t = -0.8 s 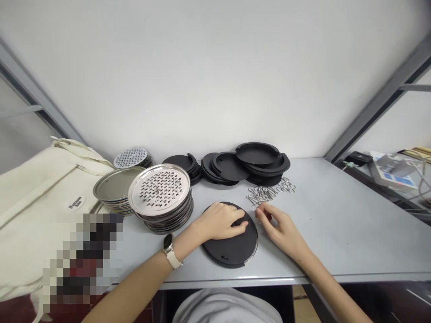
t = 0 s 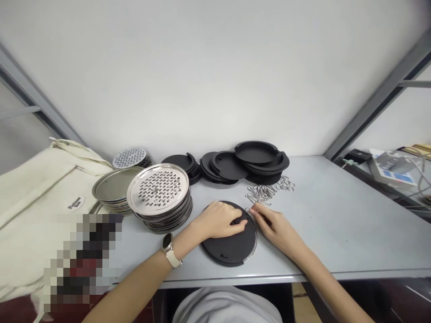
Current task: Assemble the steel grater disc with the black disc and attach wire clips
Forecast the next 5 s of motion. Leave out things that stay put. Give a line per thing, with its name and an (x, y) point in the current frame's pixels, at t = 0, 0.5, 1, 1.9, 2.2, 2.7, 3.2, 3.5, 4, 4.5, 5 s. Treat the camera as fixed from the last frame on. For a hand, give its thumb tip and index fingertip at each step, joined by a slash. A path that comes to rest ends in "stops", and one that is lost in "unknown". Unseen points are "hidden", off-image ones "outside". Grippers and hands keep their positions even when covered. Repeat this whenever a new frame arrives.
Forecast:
right hand: (253, 212)/(255, 222) (251, 212)/(258, 224) (250, 212)/(257, 226) (251, 214)/(260, 226) (251, 215)/(260, 227) (250, 215)/(260, 226) (250, 216)/(258, 228) (251, 217)/(258, 230) (250, 217)/(257, 229) (251, 217)/(259, 230) (253, 216)/(265, 229)

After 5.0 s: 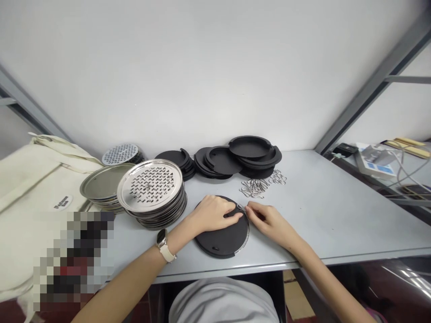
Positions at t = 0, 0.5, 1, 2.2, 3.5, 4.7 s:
metal wire clip: (242, 208) (242, 207) (245, 204) (259, 215) (239, 207) (255, 198)
right hand: (245, 210)/(257, 221) (245, 209)/(257, 220) (248, 206)/(253, 215) (258, 204)/(257, 212) (242, 206)/(250, 216) (252, 201)/(265, 211)

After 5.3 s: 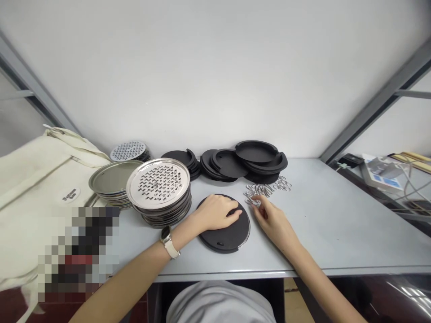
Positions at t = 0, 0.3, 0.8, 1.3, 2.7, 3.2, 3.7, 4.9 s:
metal wire clip: (255, 204) (250, 207) (245, 208) (246, 209) (250, 209) (249, 208) (251, 207) (241, 210)
left hand: (241, 212)/(233, 213) (241, 213)/(232, 213) (245, 206)/(239, 212) (244, 207)/(242, 213) unknown
right hand: (254, 207)/(251, 204) (251, 209)/(252, 211) (250, 215)/(246, 212) (251, 213)/(249, 217) (252, 210)/(254, 219) (250, 211)/(253, 219) (251, 209)/(253, 216) (245, 212)/(253, 221)

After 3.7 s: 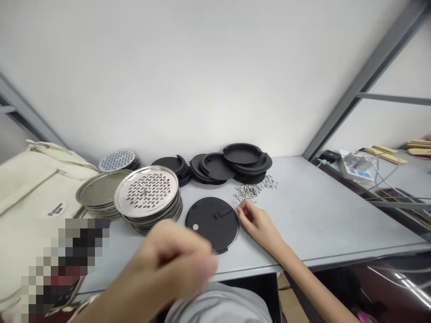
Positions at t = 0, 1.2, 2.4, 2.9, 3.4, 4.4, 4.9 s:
metal wire clip: (238, 207) (230, 211) (230, 211) (231, 212) (232, 212) (235, 209) (231, 214)
left hand: (193, 222)/(200, 264) (228, 219)/(221, 218) (229, 219)/(224, 218) (229, 219)/(224, 219) (230, 219)/(224, 219) (230, 222)/(221, 222) (230, 222)/(226, 221)
right hand: (239, 210)/(241, 216) (233, 213)/(242, 221) (234, 214)/(237, 222) (234, 216)/(240, 222) (234, 215)/(242, 222) (235, 211)/(245, 222) (234, 214)/(243, 224)

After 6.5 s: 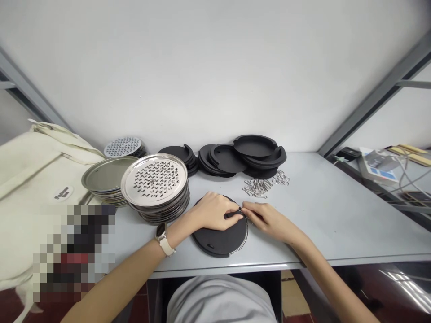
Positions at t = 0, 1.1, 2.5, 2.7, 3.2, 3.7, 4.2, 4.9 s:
left hand: (241, 217)/(229, 217) (243, 206)/(240, 212) (240, 217)/(234, 215) stops

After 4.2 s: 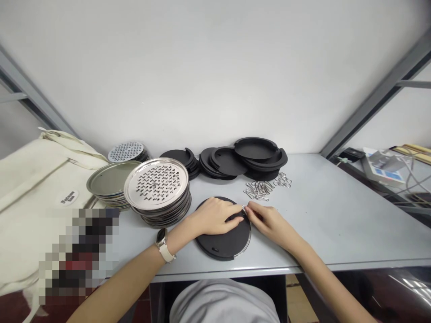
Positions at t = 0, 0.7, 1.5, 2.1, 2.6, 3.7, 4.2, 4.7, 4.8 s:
black disc with steel rim: (224, 229) (223, 229) (222, 228) (220, 219) stops
metal wire clip: (244, 208) (243, 209) (243, 210) (227, 227) (227, 227) (246, 211) (248, 205) stops
left hand: (241, 219)/(237, 216) (241, 219)/(237, 216) (241, 219)/(237, 217) (237, 207)/(232, 208) (237, 207)/(232, 208) (246, 212)/(244, 213) (250, 210)/(247, 210) (242, 207)/(242, 209) (240, 205)/(239, 207)
right hand: (247, 211)/(256, 222) (245, 210)/(254, 222) (245, 211)/(253, 222) (252, 211)/(256, 222) (239, 225)/(233, 224) (251, 215)/(249, 216) (255, 200)/(253, 204) (256, 207)/(258, 208) (256, 206)/(258, 208)

